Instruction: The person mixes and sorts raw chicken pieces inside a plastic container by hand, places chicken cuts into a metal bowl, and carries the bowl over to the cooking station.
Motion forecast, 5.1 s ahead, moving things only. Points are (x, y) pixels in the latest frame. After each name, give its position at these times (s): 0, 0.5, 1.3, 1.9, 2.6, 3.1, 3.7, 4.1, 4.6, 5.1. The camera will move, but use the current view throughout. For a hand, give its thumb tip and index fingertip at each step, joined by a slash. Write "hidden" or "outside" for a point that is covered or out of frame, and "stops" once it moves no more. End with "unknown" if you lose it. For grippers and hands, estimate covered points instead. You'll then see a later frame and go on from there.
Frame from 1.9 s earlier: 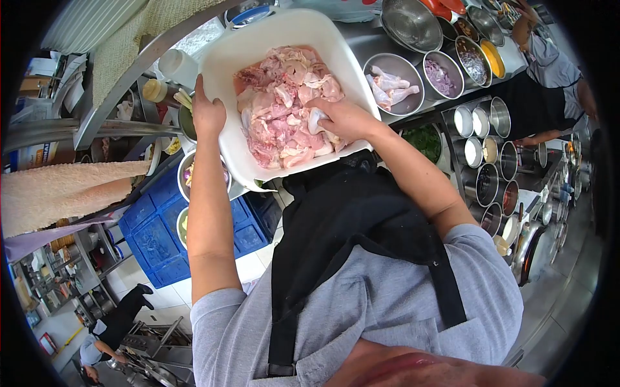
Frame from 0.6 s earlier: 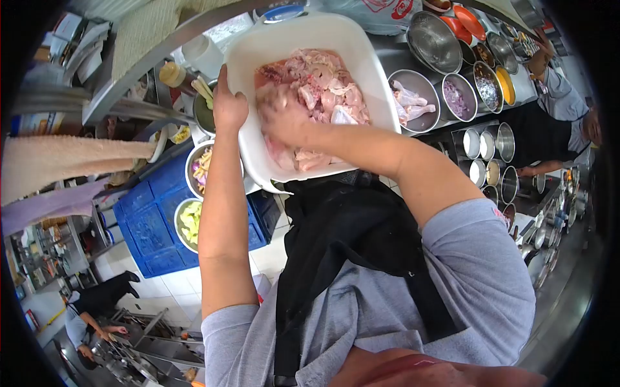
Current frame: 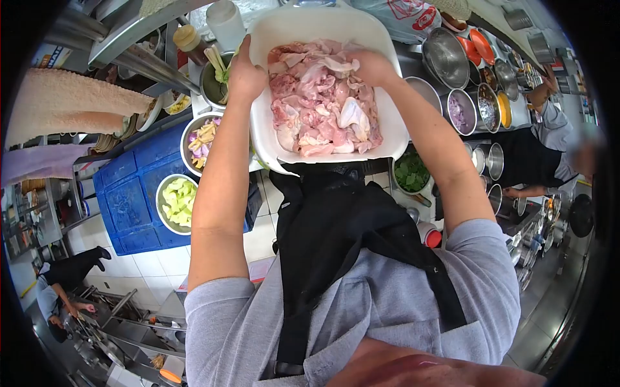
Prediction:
pile of raw chicken pieces: (323, 99) (326, 96) (337, 96) (344, 91) (344, 91) (342, 94) (340, 95) (342, 94) (345, 93) (352, 92)
left hand: (257, 64)/(247, 35) (255, 66)/(247, 35) (260, 68)/(253, 35) (266, 62)/(240, 41) (263, 62)/(240, 59) (261, 62)/(239, 61) unknown
right hand: (355, 68)/(348, 60) (355, 83)/(351, 74) (357, 89)/(349, 74) (357, 86)/(348, 73) (357, 85)/(350, 74) (346, 94)/(339, 91) (353, 66)/(346, 64) (353, 73)/(346, 70) (356, 122)/(332, 99) (358, 92)/(353, 88)

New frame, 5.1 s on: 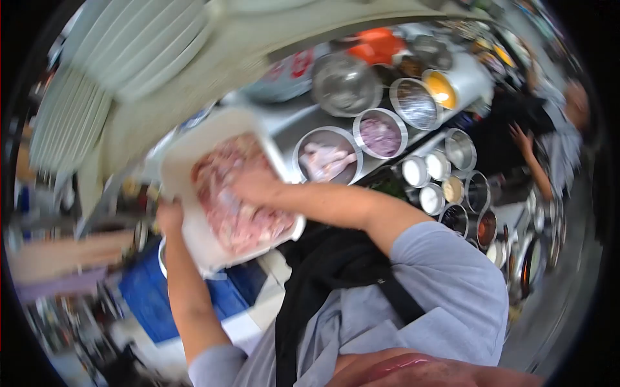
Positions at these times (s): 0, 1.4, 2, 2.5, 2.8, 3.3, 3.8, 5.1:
pile of raw chicken pieces: (240, 193) (238, 197) (239, 192) (237, 191) (237, 191) (238, 191) (239, 191) (252, 201)
right hand: (244, 192)/(242, 189) (232, 192)/(224, 185) (223, 199)/(219, 196) (224, 200)/(221, 198) (226, 201)/(220, 198) (226, 199)/(224, 199) (228, 199)/(223, 199) (260, 204)/(251, 197)

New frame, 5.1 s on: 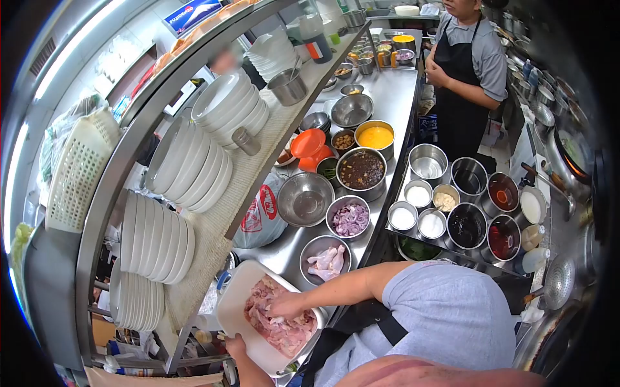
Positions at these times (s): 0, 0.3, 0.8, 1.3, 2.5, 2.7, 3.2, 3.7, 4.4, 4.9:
left hand: (237, 334)/(228, 336) (238, 334)/(228, 336) (238, 334)/(229, 336) (237, 333)/(229, 335) (237, 333)/(230, 332) (237, 332)/(230, 332) (239, 331)/(233, 331) (240, 330)/(232, 329) (240, 330)/(233, 330) (254, 344)/(231, 341)
right hand: (285, 316)/(277, 314) (284, 315)/(278, 314) (282, 315)/(275, 314) (282, 319)/(267, 313) (284, 316)/(263, 310) (281, 316)/(271, 311) stops

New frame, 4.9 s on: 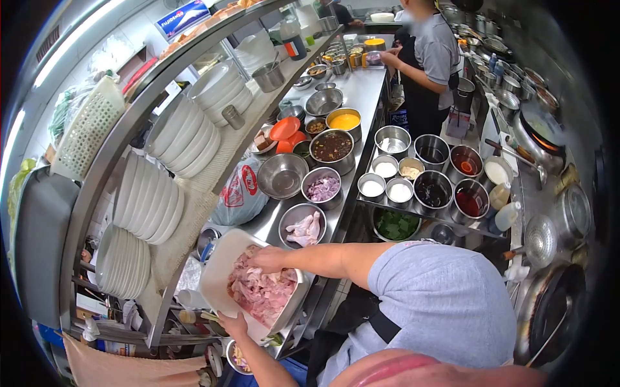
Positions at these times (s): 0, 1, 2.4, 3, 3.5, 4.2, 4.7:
left hand: (237, 313)/(215, 311) (239, 315)/(225, 312) (240, 316)/(234, 315) stops

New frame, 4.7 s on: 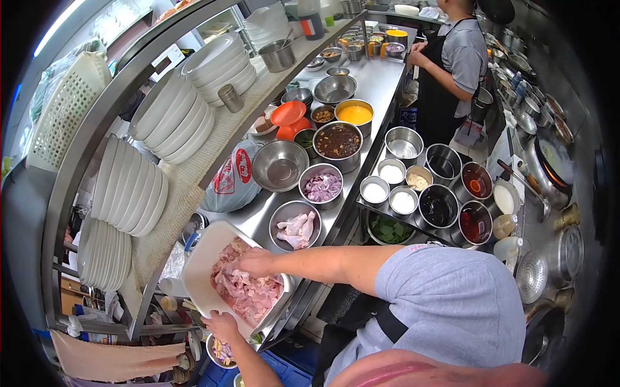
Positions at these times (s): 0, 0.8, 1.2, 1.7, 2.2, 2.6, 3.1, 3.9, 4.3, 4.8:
white plastic tub: (237, 279) (237, 278) (236, 279) (236, 279) (234, 278) (234, 280) (231, 285) stops

